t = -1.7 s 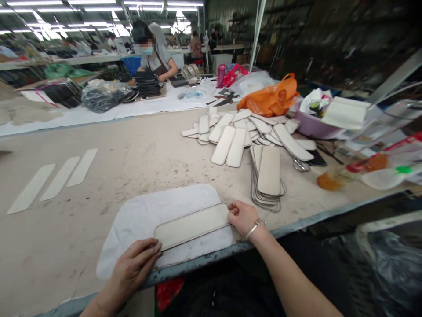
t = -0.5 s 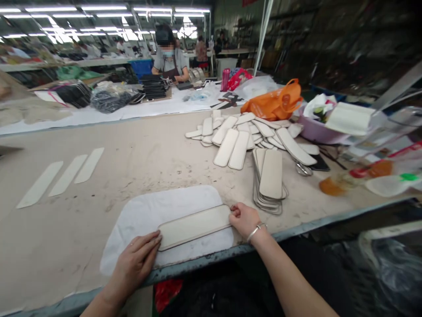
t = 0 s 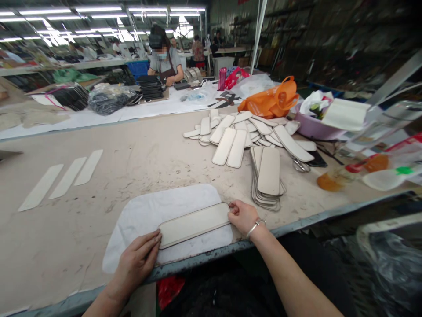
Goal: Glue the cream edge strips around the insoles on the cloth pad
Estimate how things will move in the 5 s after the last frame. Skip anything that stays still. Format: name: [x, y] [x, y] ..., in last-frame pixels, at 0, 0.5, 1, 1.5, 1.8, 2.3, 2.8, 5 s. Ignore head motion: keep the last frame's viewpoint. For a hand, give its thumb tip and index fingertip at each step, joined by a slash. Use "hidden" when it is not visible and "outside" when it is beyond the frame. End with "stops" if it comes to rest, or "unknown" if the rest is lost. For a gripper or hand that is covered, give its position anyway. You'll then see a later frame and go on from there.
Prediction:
cream insole with attached lining: [194, 225] [195, 225] [194, 225] [195, 225] [189, 227] [195, 226] [194, 225] [223, 236]
left hand: [158, 248]/[163, 236] [157, 249]/[163, 237] [157, 248]/[163, 238] [159, 250]/[163, 238] [158, 247]/[163, 238] [205, 245]/[203, 219] [173, 263]/[171, 234] [211, 265]/[211, 252]
right hand: [232, 213]/[229, 208] [232, 213]/[229, 208] [232, 213]/[230, 206] [176, 262]/[178, 226] [209, 239]/[213, 210] [212, 237]/[216, 210] [212, 236]/[217, 210] [259, 193]/[252, 203]

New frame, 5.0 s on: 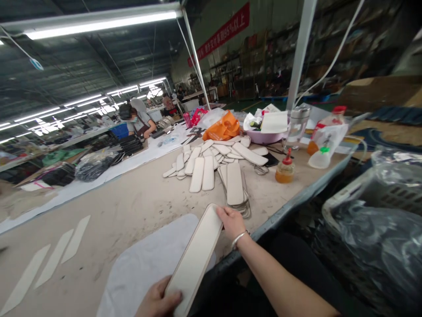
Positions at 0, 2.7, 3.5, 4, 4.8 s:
cream insole with attached lining: [195, 259] [204, 257] [168, 237] [204, 151] [202, 154]
beige dark-edged insole: [235, 183] [235, 183] [235, 183] [235, 183] [216, 195]
left hand: [184, 290]/[189, 280] [193, 288]/[200, 290] [156, 237]/[160, 238] [211, 165]/[202, 165] [206, 202]/[206, 193]
right hand: [218, 208]/[219, 219] [221, 208]/[224, 216] [217, 215]/[219, 218] [205, 247]/[208, 244] [212, 241]/[209, 242]

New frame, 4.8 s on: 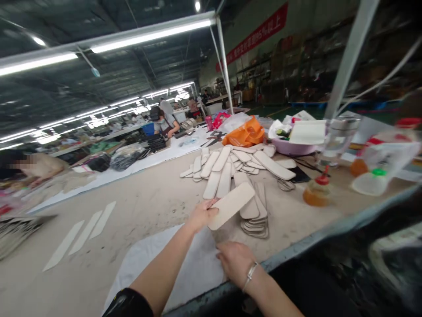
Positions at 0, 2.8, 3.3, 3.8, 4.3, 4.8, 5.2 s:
beige dark-edged insole: [231, 205] [167, 269] [165, 276] [180, 272] [182, 271] [185, 269] [185, 269]
thin cream strip: [103, 219] [151, 283] [140, 302] [170, 279] [177, 269] [174, 267] [173, 267]
left hand: [220, 211]/[221, 201] [119, 280]/[116, 282] unknown
right hand: [221, 255]/[218, 255] [209, 246]/[208, 245] [197, 259]/[197, 261] [215, 252]/[217, 248] [216, 250]/[219, 250] stops

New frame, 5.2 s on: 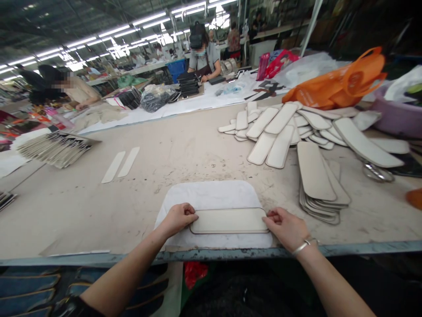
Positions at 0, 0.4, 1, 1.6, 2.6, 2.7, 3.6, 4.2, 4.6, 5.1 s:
left hand: [196, 216]/[193, 216] [194, 216]/[193, 210] [195, 213]/[195, 209] [195, 215]/[192, 209] [192, 235]/[198, 231] [191, 235]/[198, 231] [190, 230]/[192, 217] [217, 243]/[216, 216] unknown
right hand: [265, 218]/[268, 218] [265, 218]/[268, 218] [268, 219]/[268, 215] [266, 219]/[268, 215] [266, 219]/[267, 213] [266, 219]/[267, 212] [238, 246]/[240, 216] [238, 245]/[240, 216] [219, 257]/[221, 221] [254, 233]/[258, 209]

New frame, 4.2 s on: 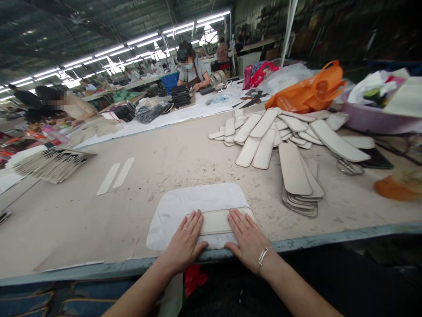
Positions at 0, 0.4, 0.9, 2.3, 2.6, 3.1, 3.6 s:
beige dark-edged insole: [219, 222] [221, 222] [217, 219] [248, 236] [257, 239] [238, 223] [266, 120]
thin cream strip: [219, 222] [221, 222] [217, 219] [248, 236] [257, 239] [238, 223] [266, 120]
right hand: [226, 244]/[228, 216] [207, 255]/[210, 222] [240, 231]/[245, 208] [296, 201]/[286, 203] [300, 199]/[287, 201] [286, 199]/[277, 209] [256, 219]/[254, 212]

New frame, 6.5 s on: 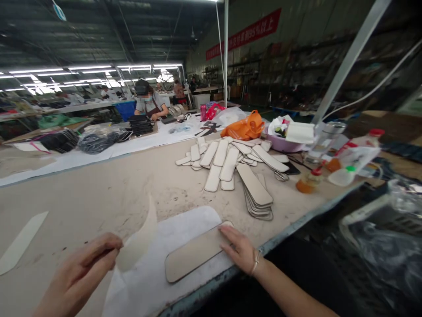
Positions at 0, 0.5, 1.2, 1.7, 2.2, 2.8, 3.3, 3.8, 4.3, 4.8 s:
thin cream strip: hidden [234, 282] [221, 246] [209, 240] [197, 241] [194, 239] [199, 235] [196, 235] [195, 238] [209, 243]
right hand: [223, 246]/[218, 229] [232, 233]/[228, 237] [234, 229]/[236, 229] [234, 230]/[236, 231] [233, 231]/[236, 231] [233, 231]/[236, 229] [233, 231]/[236, 229] [233, 230]/[236, 229] [234, 230]/[235, 229] [193, 289]/[188, 252]

